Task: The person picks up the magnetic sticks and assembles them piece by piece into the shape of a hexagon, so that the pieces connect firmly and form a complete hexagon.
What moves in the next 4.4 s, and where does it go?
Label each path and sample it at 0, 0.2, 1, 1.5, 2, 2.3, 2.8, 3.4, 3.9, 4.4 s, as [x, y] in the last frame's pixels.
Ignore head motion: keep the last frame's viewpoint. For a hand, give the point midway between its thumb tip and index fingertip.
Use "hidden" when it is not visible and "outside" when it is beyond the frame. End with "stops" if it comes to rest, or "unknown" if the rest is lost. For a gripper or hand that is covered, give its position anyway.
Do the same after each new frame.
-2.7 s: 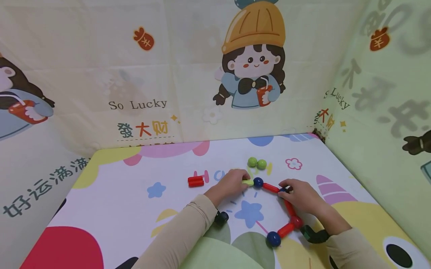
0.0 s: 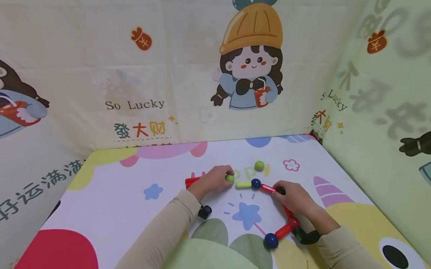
red magnetic stick: [191, 185] [191, 185] [191, 185] [191, 185] [192, 185] [193, 185] [194, 185] [200, 190] [215, 185] [220, 184]
left hand: [233, 182] [233, 185] [234, 183] [235, 183] [226, 180] [205, 180] [193, 189] [199, 194] [214, 188] [219, 187]

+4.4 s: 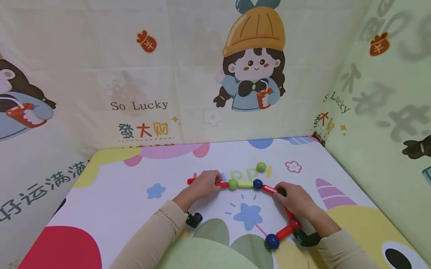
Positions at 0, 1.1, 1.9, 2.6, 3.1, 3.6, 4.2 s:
magnetic stick and ball assembly: [288, 210] [292, 202] [291, 204] [302, 216] [305, 220] stops
green magnetic ball: [233, 184] [246, 182] [249, 184] [261, 185] stops
green magnetic ball: [261, 167] [261, 167] [261, 167] [261, 167] [262, 166] [248, 172] [229, 180]
red magnetic stick: [222, 185] [236, 183] [239, 185] [251, 184] stops
left hand: [221, 188] [237, 186] [240, 189] [250, 186] [261, 169] [248, 166] [233, 183]
right hand: [275, 196] [285, 201] [275, 188] [287, 193] [289, 194] stops

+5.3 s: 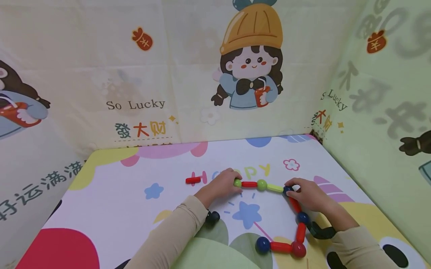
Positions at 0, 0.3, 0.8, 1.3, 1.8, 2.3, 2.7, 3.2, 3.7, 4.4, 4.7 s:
magnetic stick and ball assembly: [302, 217] [303, 217] [302, 217] [302, 218] [301, 218] [289, 222] [279, 224] [274, 224] stops
green magnetic ball: [262, 185] [262, 185] [262, 185] [262, 185] [262, 185] [264, 186] [265, 185] [267, 184] [268, 183] stops
green magnetic ball: [238, 183] [238, 186] [237, 190] [238, 190] [238, 190] [239, 187] [240, 181] [243, 176] [245, 174] [248, 172] [248, 172]
red magnetic stick: [249, 185] [250, 186] [250, 187] [250, 187] [250, 187] [252, 186] [252, 183] [255, 180] [257, 178] stops
red magnetic stick: [193, 180] [193, 180] [193, 180] [193, 180] [193, 180] [193, 180] [193, 180] [193, 180] [196, 179] [218, 174] [231, 171]
left hand: [242, 188] [243, 192] [241, 192] [269, 236] [262, 243] [241, 216] [235, 203] [225, 191] [197, 182] [219, 178] [232, 175]
right hand: [288, 193] [288, 193] [288, 193] [286, 193] [284, 193] [285, 196] [284, 200] [280, 198] [280, 196] [277, 190] [273, 188]

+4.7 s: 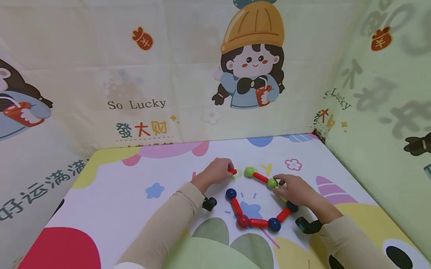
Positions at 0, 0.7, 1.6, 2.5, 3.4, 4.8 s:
magnetic stick and ball assembly: [274, 225] [274, 224] [274, 225] [274, 225] [274, 225] [275, 208]
green magnetic ball: [272, 184] [272, 183] [272, 183] [273, 183] [273, 182] [245, 177]
green magnetic ball: [249, 173] [248, 174] [249, 174] [249, 174] [247, 178] [226, 190]
red magnetic stick: [261, 178] [261, 179] [261, 179] [261, 179] [260, 181] [235, 183]
red magnetic stick: [232, 171] [241, 173] [238, 179] [240, 180] [240, 185] [227, 203]
left hand: [233, 175] [240, 176] [236, 177] [238, 184] [239, 190] [224, 211]

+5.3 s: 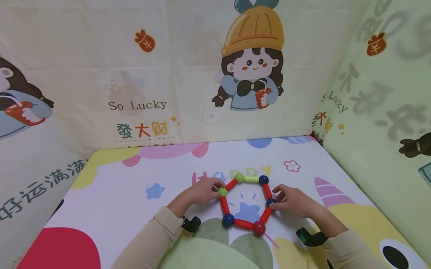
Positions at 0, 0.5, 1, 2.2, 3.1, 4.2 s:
magnetic stick and ball assembly: [271, 203] [266, 191] [262, 192] [263, 191] [269, 189] [269, 188]
green magnetic ball: [239, 178] [231, 177] stops
green magnetic ball: [222, 192] [222, 198] [227, 195] [232, 194] [226, 196] [223, 195]
red magnetic stick: [225, 205] [230, 211] [233, 209] [236, 209] [233, 208] [230, 207]
left hand: [224, 195] [223, 201] [229, 198] [236, 197] [229, 198] [224, 196]
right hand: [273, 203] [267, 192] [262, 193] [262, 192] [269, 189] [270, 189]

